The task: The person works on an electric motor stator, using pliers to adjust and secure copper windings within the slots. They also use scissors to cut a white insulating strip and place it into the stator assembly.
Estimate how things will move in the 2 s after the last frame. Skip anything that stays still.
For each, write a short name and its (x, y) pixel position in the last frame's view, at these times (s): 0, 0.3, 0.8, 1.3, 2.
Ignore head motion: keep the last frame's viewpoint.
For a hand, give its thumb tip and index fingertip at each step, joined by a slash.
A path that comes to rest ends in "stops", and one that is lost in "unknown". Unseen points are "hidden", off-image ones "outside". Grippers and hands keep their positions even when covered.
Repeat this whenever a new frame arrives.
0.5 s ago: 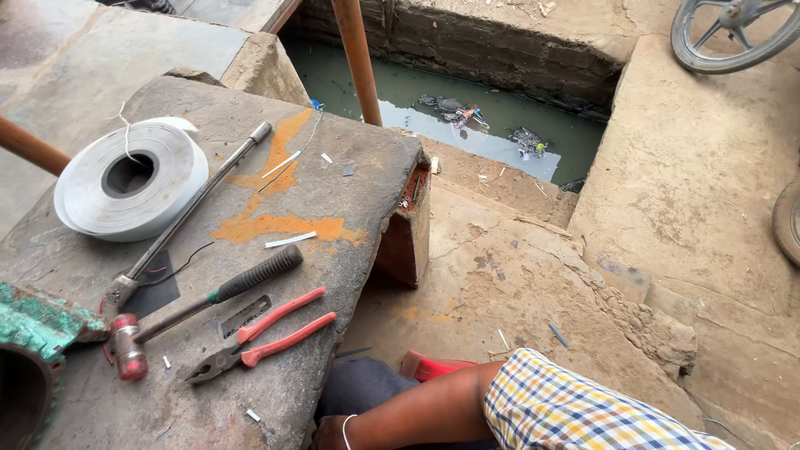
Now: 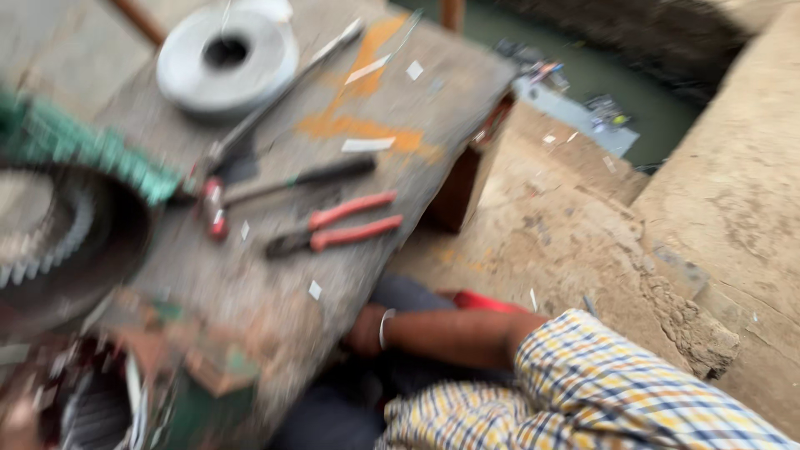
right hand: (342, 347)/(328, 344) (340, 341)/(321, 325) (342, 382)/(333, 362) (356, 399)/(355, 386) (341, 417)/(342, 406)

